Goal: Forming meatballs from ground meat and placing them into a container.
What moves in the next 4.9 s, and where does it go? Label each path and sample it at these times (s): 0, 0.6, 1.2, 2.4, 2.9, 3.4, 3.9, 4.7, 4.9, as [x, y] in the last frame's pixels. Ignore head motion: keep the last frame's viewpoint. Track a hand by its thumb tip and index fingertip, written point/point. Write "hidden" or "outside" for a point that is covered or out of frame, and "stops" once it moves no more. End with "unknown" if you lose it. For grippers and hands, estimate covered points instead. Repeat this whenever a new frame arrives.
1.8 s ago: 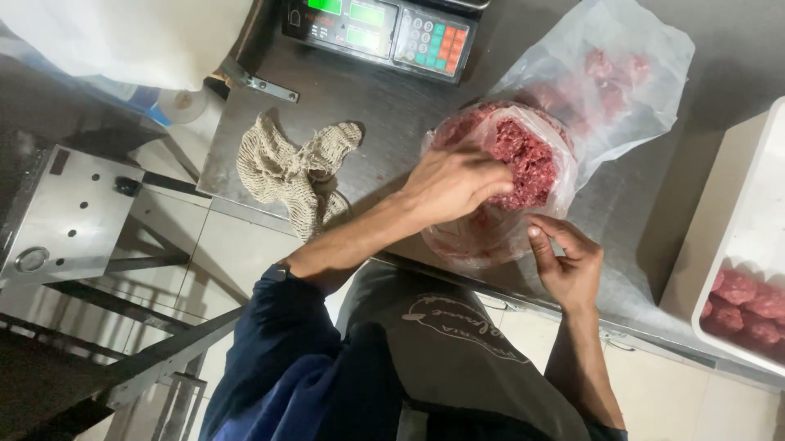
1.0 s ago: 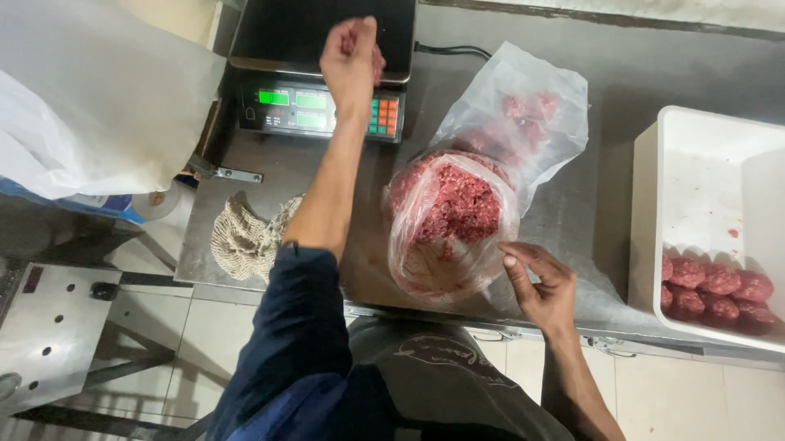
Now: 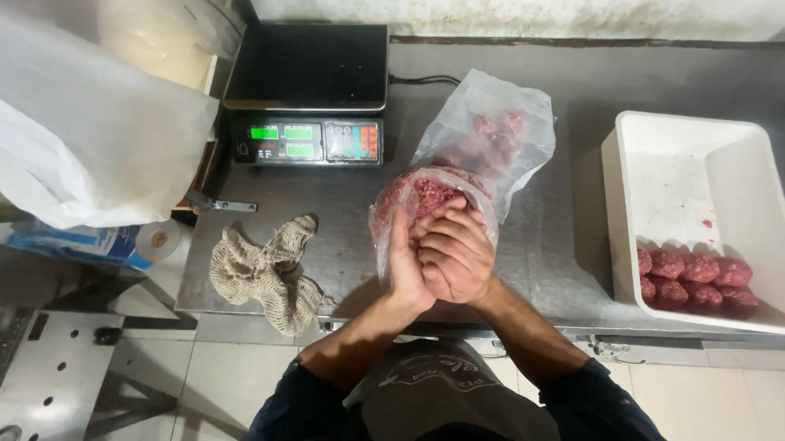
ground meat ball: hidden hidden hidden [436, 250] [431, 250] [471, 236] [468, 236] [446, 259] [416, 265]
left hand: [395, 207]/[459, 204] [464, 253]/[475, 245] [400, 204]/[451, 187] [388, 199]/[447, 200] [385, 205]/[444, 180] [391, 214]/[442, 187] [379, 215]/[434, 176] [372, 221]/[427, 175] [353, 223]/[405, 179]
right hand: [420, 255]/[424, 246] [523, 217]/[460, 179] [459, 274]/[436, 237] [437, 275]/[430, 238] [436, 258]/[441, 219] [505, 236]/[478, 227] [477, 257]/[459, 236] [449, 269]/[430, 246] [424, 300]/[411, 246]

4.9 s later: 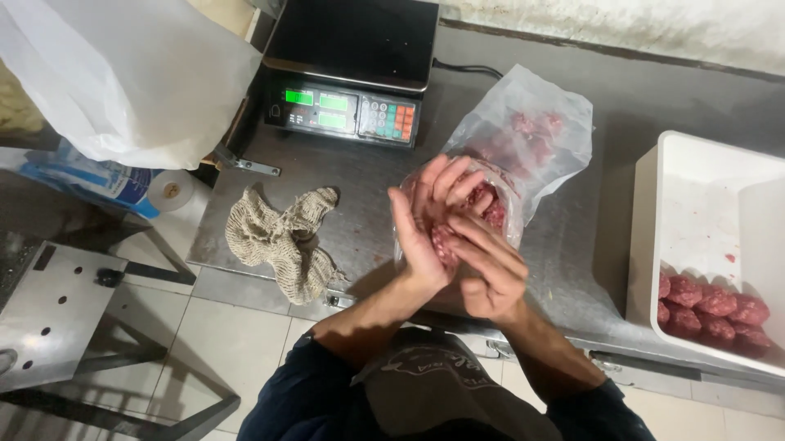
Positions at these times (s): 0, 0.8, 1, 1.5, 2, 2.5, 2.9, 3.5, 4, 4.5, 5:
ground meat ball: [445, 244] [442, 251] [459, 252] [468, 246] [449, 254] [469, 241] [457, 228] [453, 241] [462, 236] [472, 230] [438, 227]
left hand: [386, 194]/[444, 158] [380, 194]/[434, 158] [400, 196]/[456, 165] [395, 193]/[454, 158] [375, 190]/[423, 151] [441, 194]/[466, 162] [419, 191]/[467, 185] [438, 197]/[481, 187] [455, 196]/[485, 178] [463, 211]/[484, 201] [425, 188]/[458, 184]
right hand: [455, 276]/[444, 224] [445, 283]/[433, 231] [462, 251]/[452, 240] [462, 255]/[447, 232] [447, 285]/[435, 241] [517, 226]/[493, 192] [463, 236]/[470, 198] [444, 260]/[447, 190] [438, 289]/[437, 215] [464, 241]/[464, 207] [451, 270]/[454, 200]

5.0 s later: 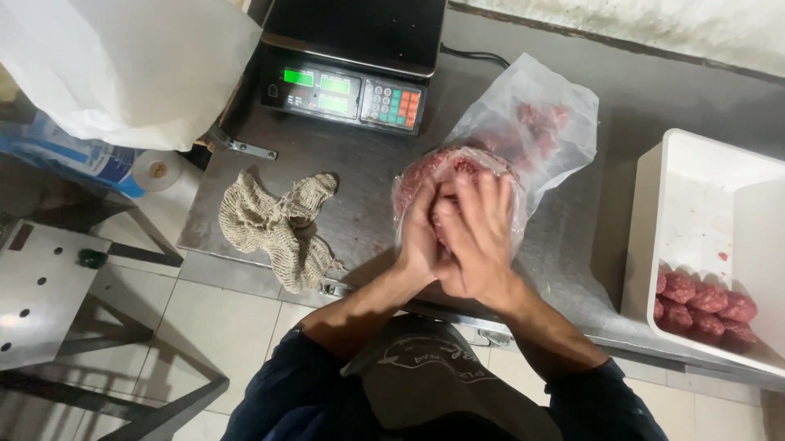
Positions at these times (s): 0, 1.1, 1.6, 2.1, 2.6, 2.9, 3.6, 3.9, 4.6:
ground meat ball: [442, 223] [463, 243] [459, 235] [438, 221] [404, 221] [404, 226] [431, 226] [452, 217] [579, 261]
left hand: [428, 182]/[461, 179] [454, 257]/[478, 228] [424, 247]/[472, 199] [385, 199]/[427, 171] [351, 178]/[406, 166] [350, 172]/[404, 169] [407, 183]/[450, 194] [411, 177]/[458, 163] [577, 264]/[590, 236]
right hand: [455, 268]/[461, 197] [518, 195]/[451, 181] [510, 195]/[456, 183] [484, 226]/[467, 184] [419, 251]/[397, 195] [395, 241]/[372, 186] [501, 254]/[498, 181] [541, 250]/[545, 187] [638, 238]/[574, 202]

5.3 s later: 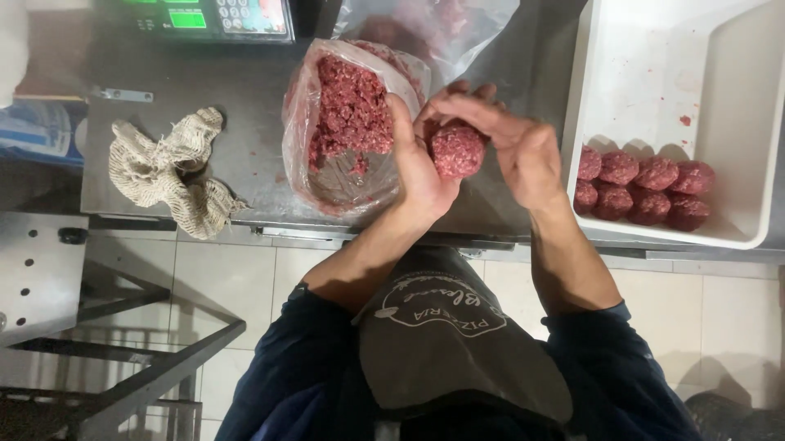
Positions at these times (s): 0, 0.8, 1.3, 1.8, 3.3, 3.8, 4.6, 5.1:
ground meat ball: [456, 149] [561, 144] [552, 148] [668, 67] hidden hidden hidden hidden
ground meat ball: hidden hidden hidden hidden hidden [315, 157] [306, 175] [300, 163]
open plastic bag of ground meat: [352, 127] [352, 127] [352, 127] [352, 127] [324, 114] [306, 111] [282, 111] [282, 111]
left hand: [384, 103]/[465, 85] [491, 164]/[541, 92] [544, 144]/[534, 119] [477, 165]/[464, 131] [278, 135]/[278, 120] [282, 147]/[277, 126] [293, 186]/[300, 177] [283, 120]/[317, 120]
right hand: [521, 149]/[441, 115] [607, 130]/[555, 86] [599, 130]/[555, 79] [677, 33]/[654, 54] [312, 170]/[307, 144] [310, 178]/[307, 155] [323, 189]/[308, 162] [289, 189]/[277, 162]

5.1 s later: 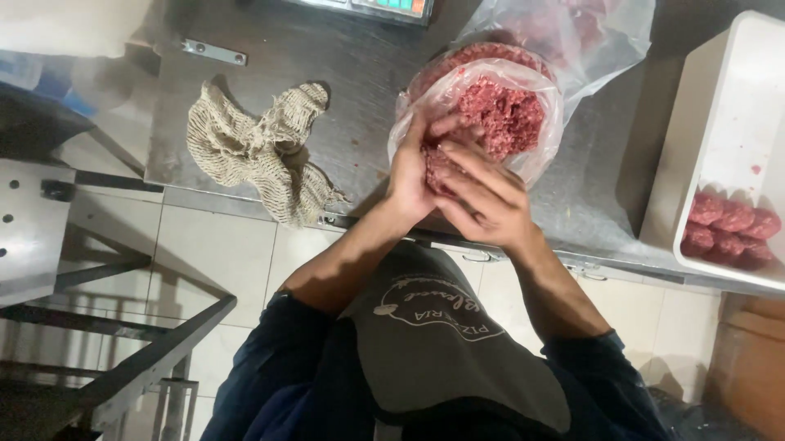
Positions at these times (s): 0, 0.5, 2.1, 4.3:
left hand: [415, 111]/[461, 120] [423, 122]/[500, 127] outside outside
right hand: [433, 195]/[434, 166] [447, 186]/[442, 165] [506, 182]/[511, 163] [487, 194]/[487, 179]

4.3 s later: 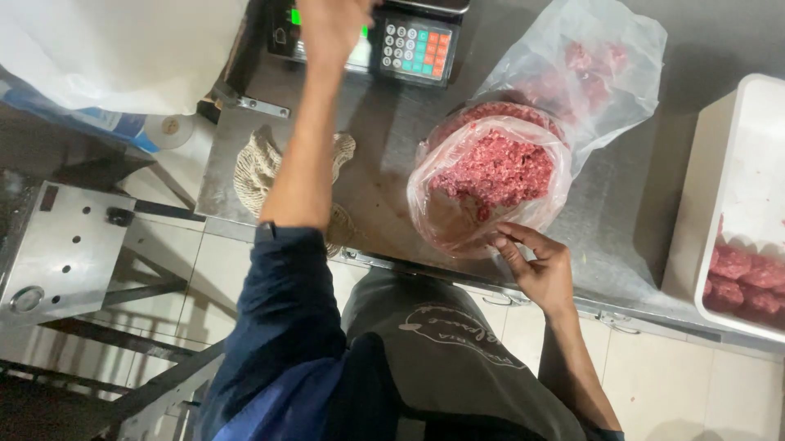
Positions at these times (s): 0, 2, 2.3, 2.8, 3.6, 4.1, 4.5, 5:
ground meat ball: hidden hidden hidden hidden [518, 220] [494, 233] [474, 245] [474, 249]
right hand: [496, 243]/[497, 228] [515, 242]/[515, 231] [526, 242]/[525, 232] [524, 243]/[524, 233] [554, 193]/[518, 173] [484, 259]/[475, 241] [466, 268]/[464, 226] [483, 257]/[478, 236]

